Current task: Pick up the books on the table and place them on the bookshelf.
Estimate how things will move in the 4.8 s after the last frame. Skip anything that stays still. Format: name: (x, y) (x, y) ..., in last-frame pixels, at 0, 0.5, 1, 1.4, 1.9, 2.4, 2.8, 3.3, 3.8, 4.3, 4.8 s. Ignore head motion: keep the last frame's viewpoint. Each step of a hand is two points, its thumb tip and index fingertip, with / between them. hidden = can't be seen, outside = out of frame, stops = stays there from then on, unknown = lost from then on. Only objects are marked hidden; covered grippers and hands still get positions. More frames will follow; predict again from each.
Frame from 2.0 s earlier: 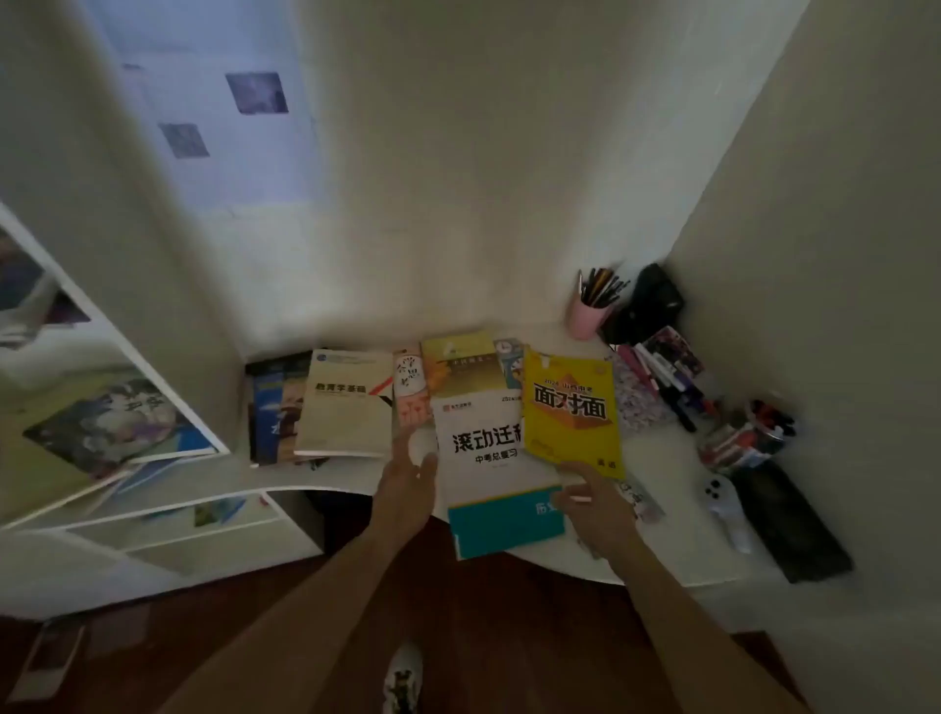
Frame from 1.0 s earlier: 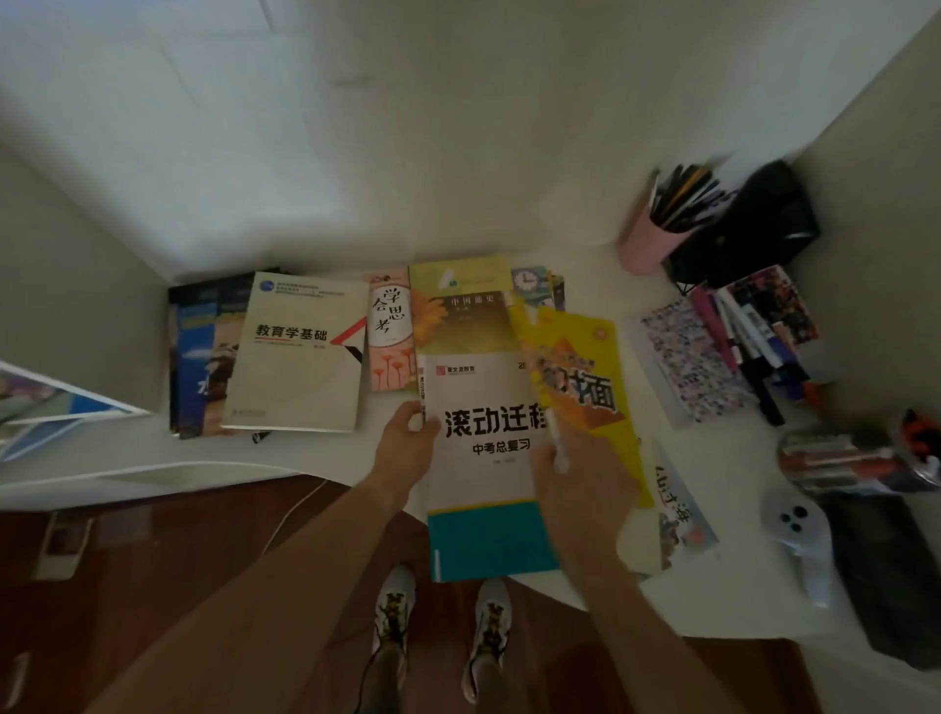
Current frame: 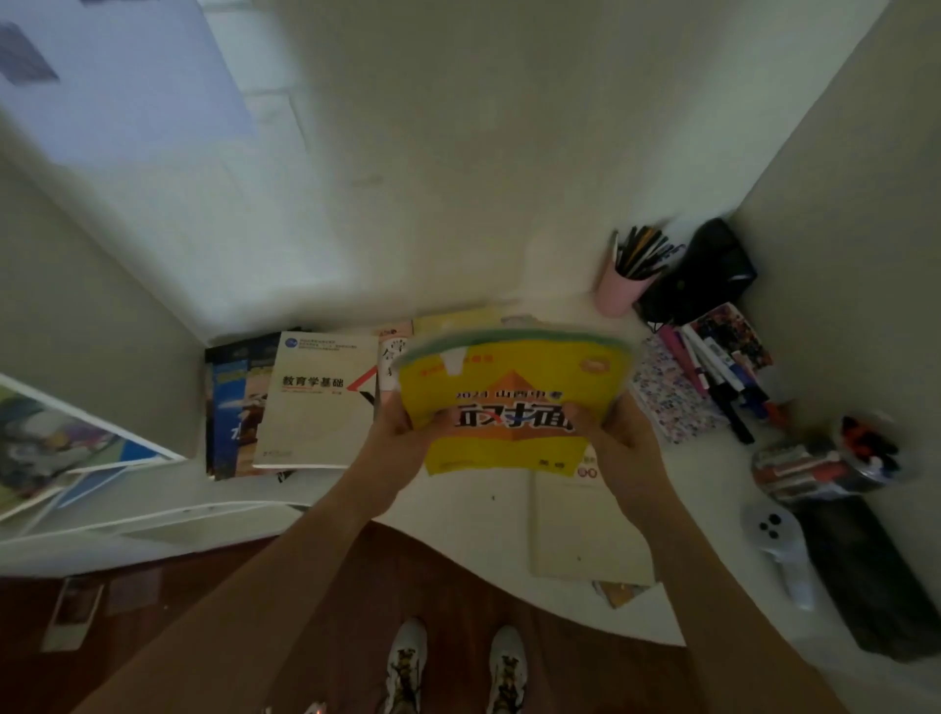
white and teal history workbook: (507, 334) (508, 381) (513, 404) (492, 317) outside hidden hidden hidden hidden hidden hidden
yellow English workbook: (509, 408) (507, 440) (513, 452) (496, 407) hidden hidden hidden hidden hidden hidden hidden
left hand: (451, 415)/(457, 391) (464, 450)/(457, 405) (485, 471)/(472, 423) (460, 447)/(450, 382) unknown
right hand: (576, 409)/(577, 370) (565, 451)/(565, 407) (550, 451)/(554, 415) (554, 406)/(558, 347) unknown

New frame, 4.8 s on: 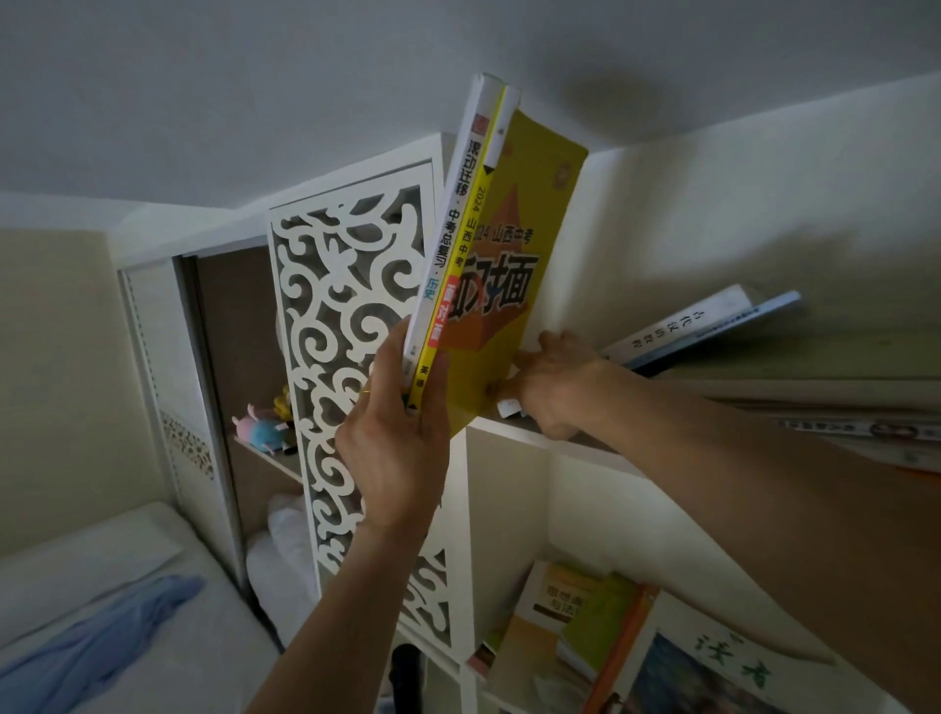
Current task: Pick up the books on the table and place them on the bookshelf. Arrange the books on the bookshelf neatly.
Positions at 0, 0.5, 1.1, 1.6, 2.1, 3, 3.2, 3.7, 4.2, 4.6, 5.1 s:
white and teal history workbook: (450, 236) (493, 240) (466, 243) (450, 245) (450, 231) (467, 281) stops
yellow English workbook: (493, 280) (559, 269) (529, 271) (468, 216) (466, 230) (484, 279) stops
pair of thin white and blue books: (662, 342) (718, 335) (612, 357) (536, 296) (520, 288) (530, 284) stops
beige paperback: (809, 380) (809, 380) (809, 380) (809, 380) (809, 380) (809, 380) (809, 380) (779, 319) (540, 263) (514, 280) (409, 289)
bundle of thin magazines with white cover: (647, 395) (647, 395) (647, 395) (647, 395) (647, 395) (647, 395) (647, 395) (810, 352) (630, 283) (568, 303) (547, 298)
left hand: (432, 356)/(402, 323) (516, 322)/(499, 315) (490, 314)/(481, 262) (531, 345)/(459, 268) (567, 336)/(461, 269) (584, 366)/(578, 311) (714, 433)/(679, 330) (740, 379)/(722, 326) (591, 296)/(565, 302) (502, 278)/(504, 293) (328, 300)/(337, 300)
right hand: (535, 423)/(504, 393) (568, 405)/(573, 365) (692, 358)/(676, 333) (478, 254)/(532, 234) (509, 352)/(532, 291) (605, 361)/(627, 317) (767, 366)/(795, 301) (902, 333)/(909, 277) (594, 385)/(600, 300) (555, 413)/(577, 288) (526, 391)/(561, 324)

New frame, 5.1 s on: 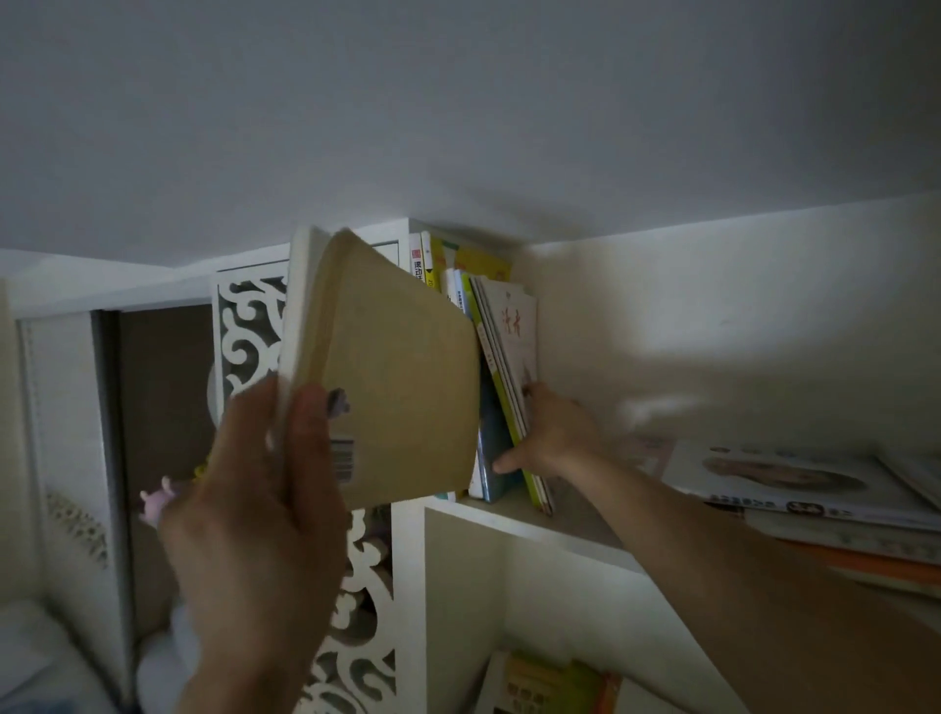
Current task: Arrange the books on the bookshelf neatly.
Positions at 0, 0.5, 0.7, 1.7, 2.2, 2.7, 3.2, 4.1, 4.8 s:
beige paperback: (382, 375) (373, 376) (444, 408) (618, 388) (582, 355) (530, 399) (527, 395) (531, 414) (531, 414)
bundle of thin magazines with white cover: (509, 375) (514, 376) (508, 322) (508, 322) (517, 378) (490, 367) (504, 379) stops
white illustrated children's health book: (779, 480) (779, 480) (779, 480) (779, 480) (779, 480) (779, 480) (779, 480) (819, 498) (771, 502)
left hand: (303, 395)/(307, 389) (259, 284)/(290, 319) (330, 330)/(354, 373) (578, 329)/(550, 282) (503, 406)/(456, 401) (510, 428)/(450, 425) (527, 444)/(456, 418) (726, 525)/(697, 462) (658, 547)/(669, 496)
right hand: (488, 469)/(521, 399) (513, 393)/(510, 382) (508, 542)/(499, 353) (629, 515)/(606, 303) (571, 353)/(583, 334) (517, 418)/(526, 393) (518, 435)/(525, 394) outside/(895, 483) (923, 565)/(918, 498)

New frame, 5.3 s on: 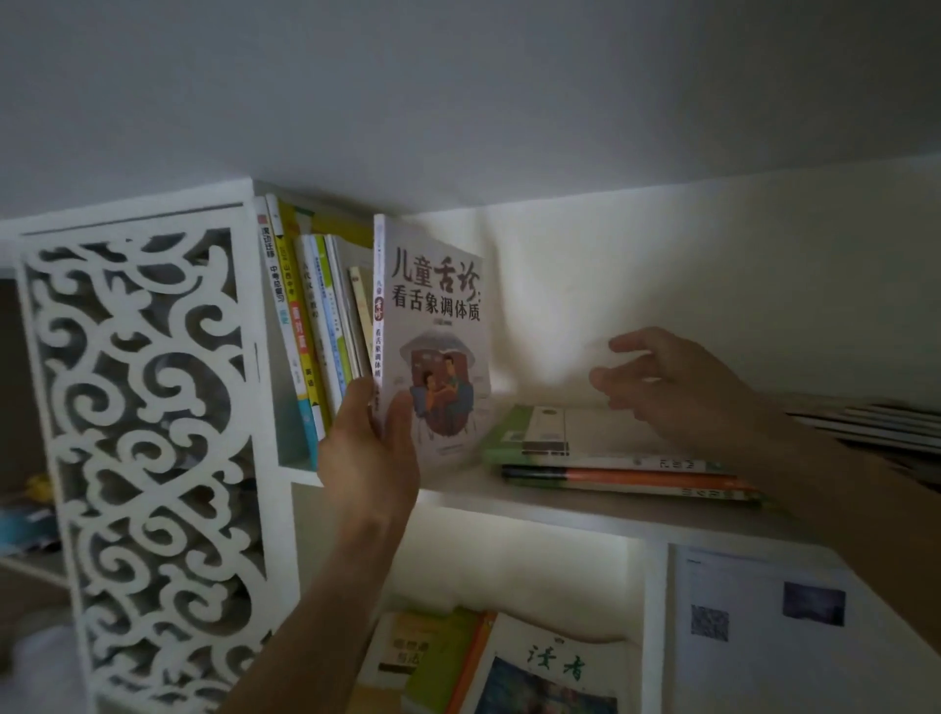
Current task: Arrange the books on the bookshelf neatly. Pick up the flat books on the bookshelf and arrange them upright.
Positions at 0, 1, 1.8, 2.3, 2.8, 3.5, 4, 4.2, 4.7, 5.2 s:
white illustrated children's health book: (431, 350) (371, 324) stops
stack of novels with cream-green cover and orange spine: (617, 453) (639, 463) (672, 437) (505, 340) (485, 371) (423, 346) (423, 360) (429, 342) (453, 365) (453, 365)
left hand: (397, 390)/(389, 391) (591, 438)/(536, 402) (603, 474)/(660, 452) (496, 357)/(486, 327) (540, 403)/(442, 333) (437, 406)/(409, 333) (401, 417)/(391, 358) (451, 444)/(448, 379) (883, 476)/(834, 371) outside
right hand: (585, 367)/(601, 346) (677, 471)/(661, 437) (712, 419)/(694, 391) (617, 454)/(623, 405) (506, 417)/(518, 382) (409, 388)/(431, 337) (404, 411)/(432, 346) (455, 454)/(471, 385) outside outside

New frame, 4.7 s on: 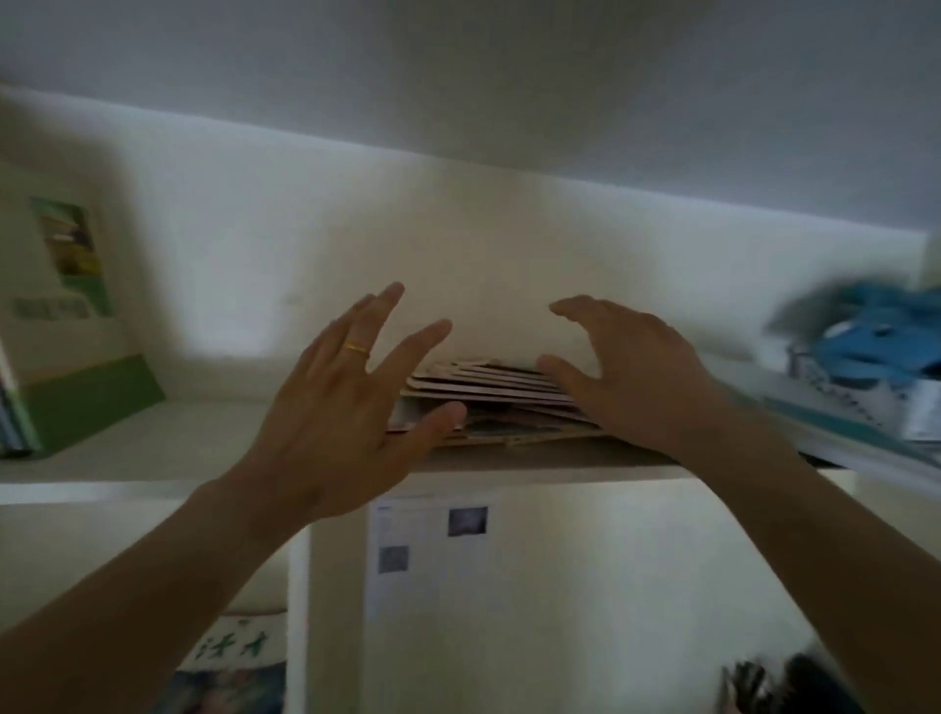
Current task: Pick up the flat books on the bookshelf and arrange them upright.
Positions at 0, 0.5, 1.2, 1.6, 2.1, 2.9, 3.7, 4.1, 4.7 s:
white and teal math workbook: (831, 420) (818, 401) (850, 338) (844, 142) outside outside outside (176, 74) (93, 189)
bundle of books with red pavilion cover: hidden hidden (819, 362) (727, 237) (468, 159) (249, 462) (207, 265) (210, 301) (219, 292)
left hand: (452, 407)/(441, 325) (758, 384)/(715, 335) (753, 425)/(679, 390) (702, 335)/(642, 334) (457, 249)/(472, 268) (109, 418)/outside (48, 215)/(19, 157) (145, 246)/(87, 213) (181, 292)/(115, 276)
right hand: (534, 355)/(544, 298) (813, 463)/(778, 380) (908, 357)/(886, 326) (846, 211)/(850, 174) (557, 158)/(578, 155) (391, 460)/(358, 471) (237, 325)/(284, 289) (244, 317)/(283, 279) (236, 339)/(238, 327)

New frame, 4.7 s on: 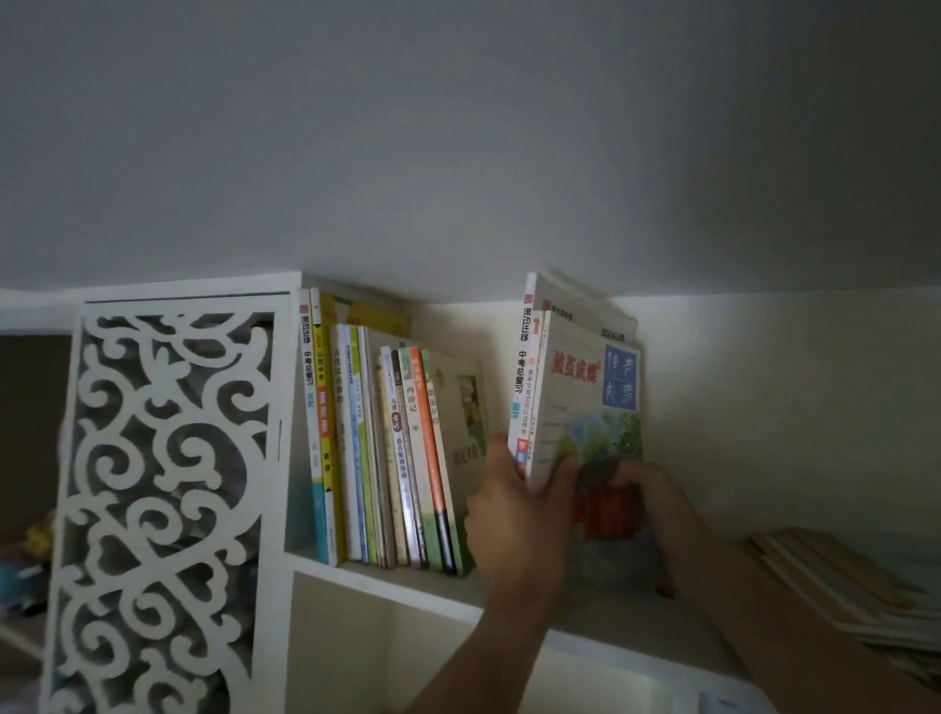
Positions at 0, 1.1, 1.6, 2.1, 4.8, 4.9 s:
white and teal math workbook: (526, 383) (525, 405) (542, 402) hidden (413, 401) (298, 415)
bundle of books with red pavilion cover: (588, 449) (546, 429) (593, 458) hidden (492, 477) (410, 506)
left hand: (573, 456)/(530, 443) (580, 514)/(526, 450) (552, 487)/(519, 426) unknown
right hand: (599, 491)/(584, 471) (517, 473)/(542, 422) (562, 486)/(581, 448) unknown

